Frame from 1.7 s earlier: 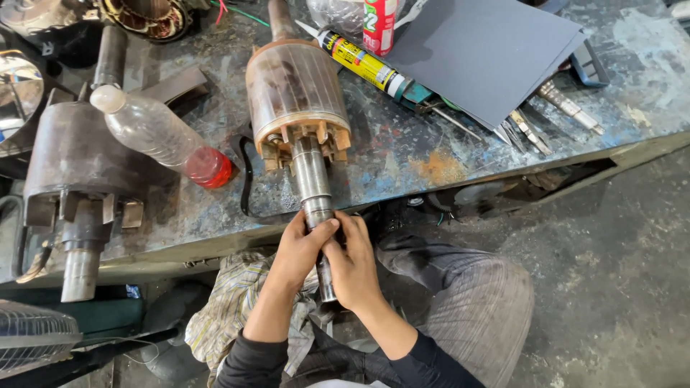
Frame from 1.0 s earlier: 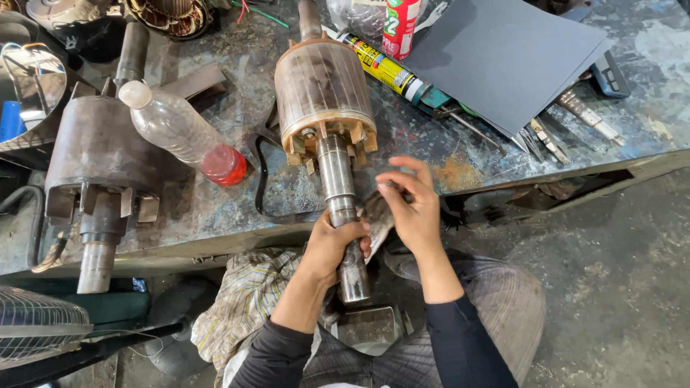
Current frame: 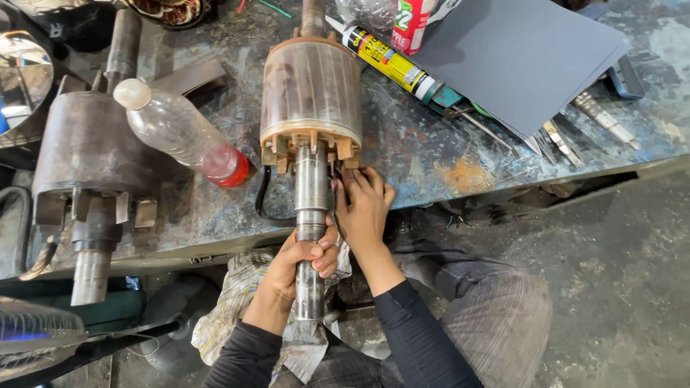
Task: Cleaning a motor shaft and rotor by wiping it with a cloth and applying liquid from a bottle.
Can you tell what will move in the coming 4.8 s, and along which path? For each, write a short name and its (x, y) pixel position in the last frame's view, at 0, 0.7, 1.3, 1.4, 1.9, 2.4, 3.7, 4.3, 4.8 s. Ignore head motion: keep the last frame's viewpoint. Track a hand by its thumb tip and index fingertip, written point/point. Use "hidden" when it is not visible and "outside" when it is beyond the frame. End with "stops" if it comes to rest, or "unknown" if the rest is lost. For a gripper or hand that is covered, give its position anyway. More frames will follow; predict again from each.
copper-tinted motor rotor with steel shaft: (312, 126) (315, 125) (321, 125) (320, 125) (316, 125) (318, 126) (319, 126) (323, 127) (326, 127)
stained striped cloth: (246, 296) (233, 299) (240, 300) (238, 300) (234, 305) (228, 307) (230, 306) (228, 312) (234, 313)
left hand: (325, 250)/(332, 220) (325, 250)/(333, 218) (326, 252)/(336, 222) (325, 252)/(335, 222) (324, 250)/(332, 220) (329, 249)/(336, 220) (330, 250)/(336, 221) (337, 250)/(342, 221) (351, 246)/(347, 223)
right hand: (338, 182)/(341, 169) (334, 184)/(339, 172) (343, 196)/(340, 176) (345, 202)/(342, 187) (344, 175)/(346, 174) (342, 179)/(340, 175) (344, 174)/(348, 176) (347, 178)/(345, 177) (358, 167)/(365, 175)

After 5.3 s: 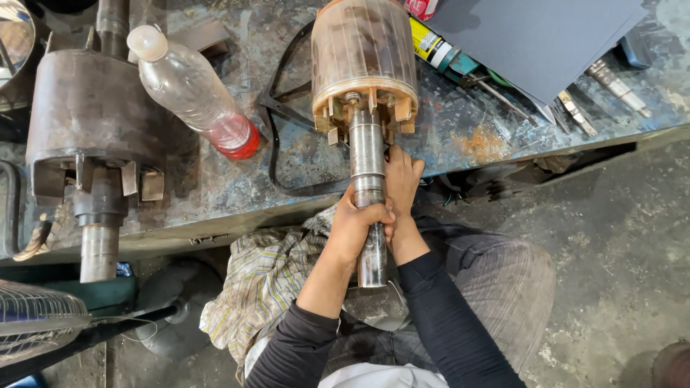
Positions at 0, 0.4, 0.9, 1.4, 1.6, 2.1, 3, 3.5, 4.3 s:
stained striped cloth: (264, 282) (265, 281) (268, 288) (258, 291) (256, 296) (284, 271) (213, 316) (222, 303) (273, 275)
clear plastic bottle with red liquid: (192, 93) (192, 93) (192, 93) (192, 93) (192, 93) (192, 93) (333, 157) (334, 152) (200, 51)
left hand: (393, 215)/(381, 192) (394, 213)/(381, 191) (391, 214)/(384, 191) (349, 200)/(346, 173) (345, 219)/(341, 206) (228, 190)/(231, 196) (224, 188)/(220, 157) (249, 173)/(244, 150) (251, 169)/(256, 184)
right hand: (375, 154)/(383, 166) (366, 156)/(377, 157) (392, 140)/(387, 127) (380, 208)/(376, 185) (367, 225)/(372, 189) (205, 156)/(212, 63) (329, 203)/(286, 134) (324, 192)/(308, 130) (152, 93)/(164, 8)

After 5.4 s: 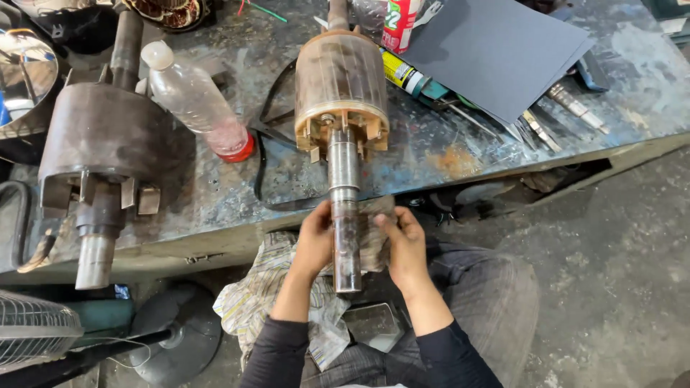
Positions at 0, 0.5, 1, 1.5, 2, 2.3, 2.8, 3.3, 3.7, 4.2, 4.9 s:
copper-tinted motor rotor with steel shaft: (342, 111) (355, 105) stops
stained striped cloth: (264, 291) (273, 280) (272, 283) (280, 279) (274, 281) (276, 280) (276, 279) (273, 278) (268, 279) (267, 280) (266, 284)
left hand: (347, 219)/(349, 207) (373, 231)/(350, 199) (372, 234)/(356, 201) (371, 233)/(363, 202) (372, 234)/(364, 204) (370, 234)/(365, 207) (371, 234)/(366, 209) (371, 233)/(366, 203) stops
right hand: (377, 215)/(381, 212) (386, 163)/(395, 141) (381, 162)/(383, 162) (386, 176)/(378, 157) (375, 179)/(378, 154) (388, 185)/(383, 158) (383, 182)/(380, 154) (384, 184)/(382, 149) (381, 177)/(374, 158) (376, 177)/(365, 165) (381, 164)/(384, 154)

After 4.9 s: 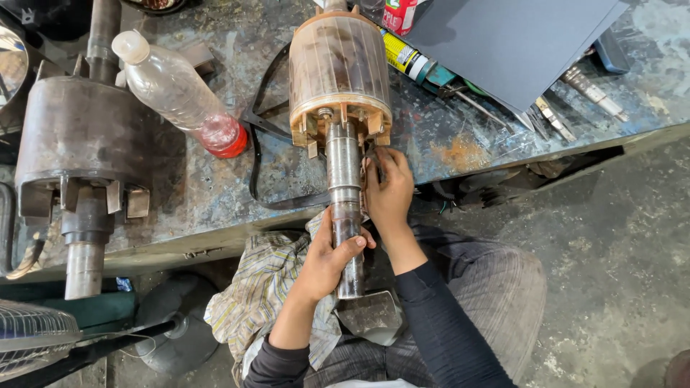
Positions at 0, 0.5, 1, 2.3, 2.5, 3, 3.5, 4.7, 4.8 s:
copper-tinted motor rotor with steel shaft: (341, 105) (342, 104) (340, 103) (319, 108) stops
stained striped cloth: (259, 291) (257, 293) (256, 294) (243, 308) (238, 311) (243, 307) (238, 312) (240, 306) (242, 304)
left hand: (363, 237)/(356, 200) (365, 238)/(358, 202) (361, 240)/(355, 206) (343, 241)/(317, 203) stops
right hand: (373, 160)/(375, 149) (376, 177)/(369, 147) (377, 188)/(378, 161) (355, 147)/(352, 147) (356, 149)/(355, 148) (354, 142)/(352, 150) (344, 143)/(347, 151) (362, 134)/(361, 135) (361, 135)/(360, 136)

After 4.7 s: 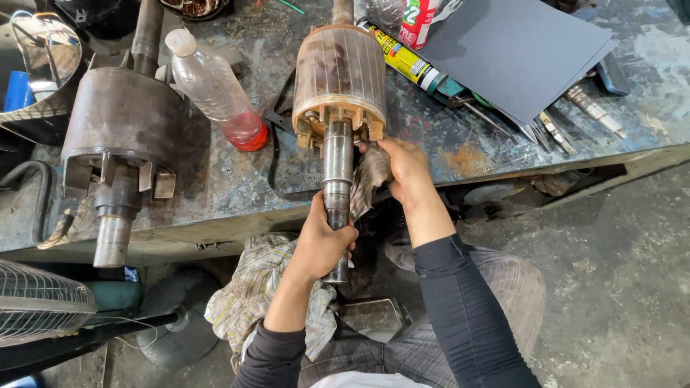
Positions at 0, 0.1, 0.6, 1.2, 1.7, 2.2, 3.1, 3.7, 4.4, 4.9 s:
stained striped cloth: (250, 289) (251, 289) (253, 293) (249, 297) (249, 291) (247, 293) (253, 288) (253, 284) (254, 280) (253, 274)
right hand: (375, 136)/(373, 138) (373, 138)/(373, 139) (370, 141)/(378, 152) (377, 139)/(375, 153) (399, 145)/(394, 143) (380, 149)/(383, 145) (391, 154)/(379, 144) (387, 135)/(398, 110) (356, 133)/(380, 97) (365, 129)/(382, 94)

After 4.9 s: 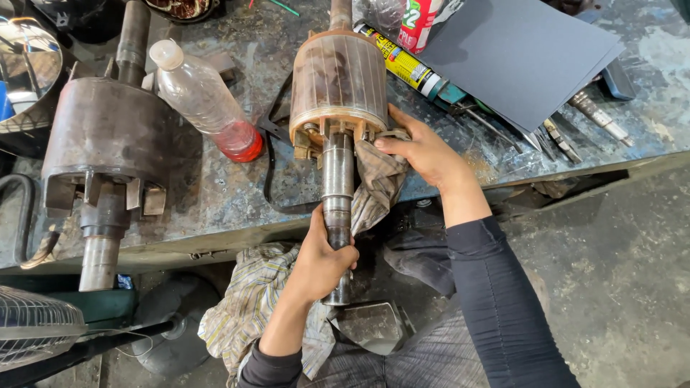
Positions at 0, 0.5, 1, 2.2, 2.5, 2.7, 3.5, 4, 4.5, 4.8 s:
stained striped cloth: (248, 297) (248, 300) (248, 301) (242, 313) (239, 318) (242, 316) (239, 314) (237, 309) (243, 308) (239, 315)
right hand: (364, 143)/(381, 104) (358, 142)/(377, 103) (368, 146)/(382, 103) (404, 155)/(402, 143) (390, 218)/(379, 211) (413, 172)/(414, 160) (400, 149)/(395, 165) (406, 147)/(409, 165) (384, 138)/(389, 156) (396, 146)/(391, 159)

